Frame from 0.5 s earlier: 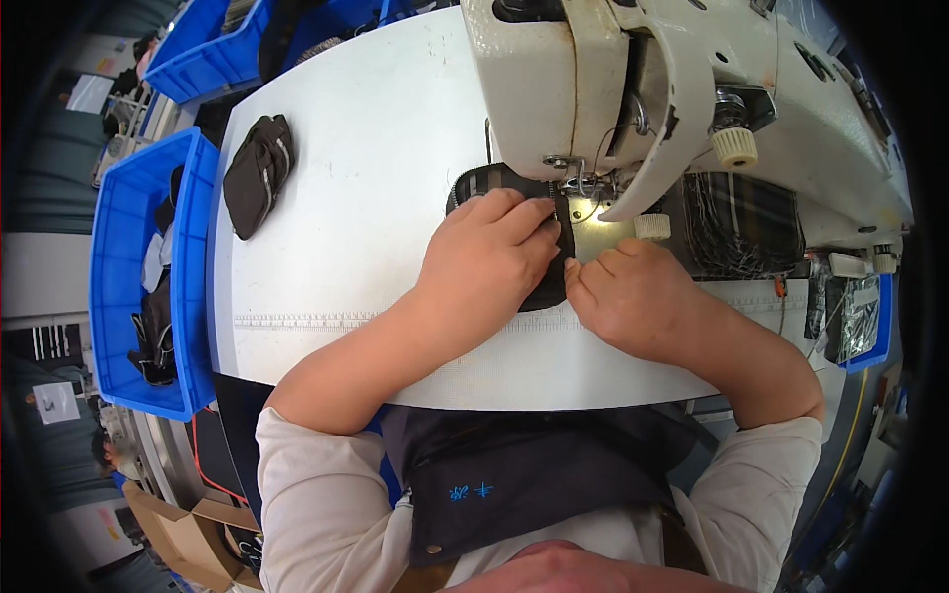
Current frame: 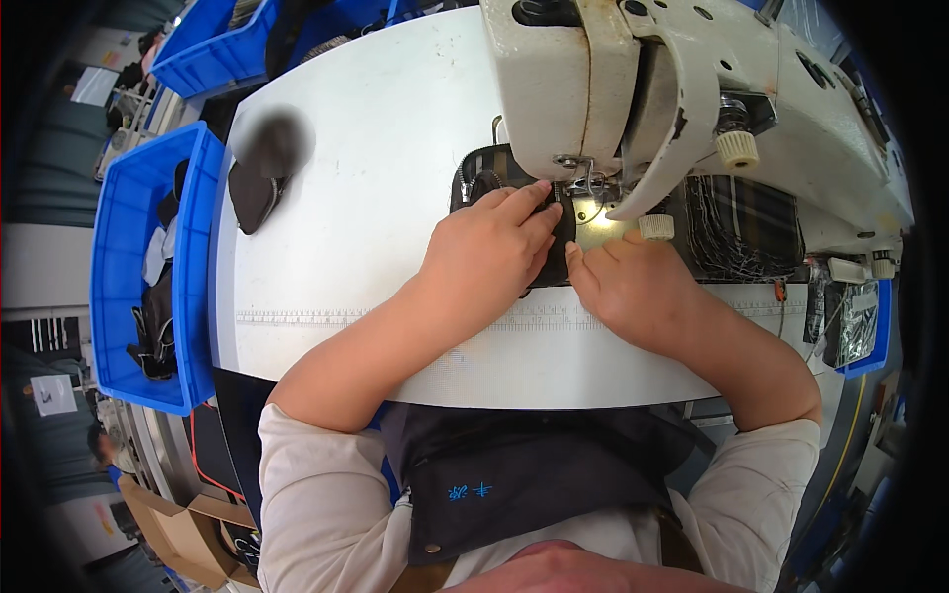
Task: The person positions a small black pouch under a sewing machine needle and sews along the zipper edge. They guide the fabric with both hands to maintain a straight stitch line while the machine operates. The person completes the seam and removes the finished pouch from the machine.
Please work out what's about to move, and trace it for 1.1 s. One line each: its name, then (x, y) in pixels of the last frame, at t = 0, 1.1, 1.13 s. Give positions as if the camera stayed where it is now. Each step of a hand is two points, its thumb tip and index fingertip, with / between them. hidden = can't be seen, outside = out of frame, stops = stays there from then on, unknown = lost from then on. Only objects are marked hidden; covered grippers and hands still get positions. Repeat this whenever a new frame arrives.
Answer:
small black zippered pouch: (512, 212) (514, 175) (508, 174)
left hand: (541, 239)/(556, 210) (519, 182)/(474, 118) (512, 183)/(464, 121)
right hand: (589, 272)/(588, 265) (574, 245)/(558, 219) (572, 244)/(556, 218)

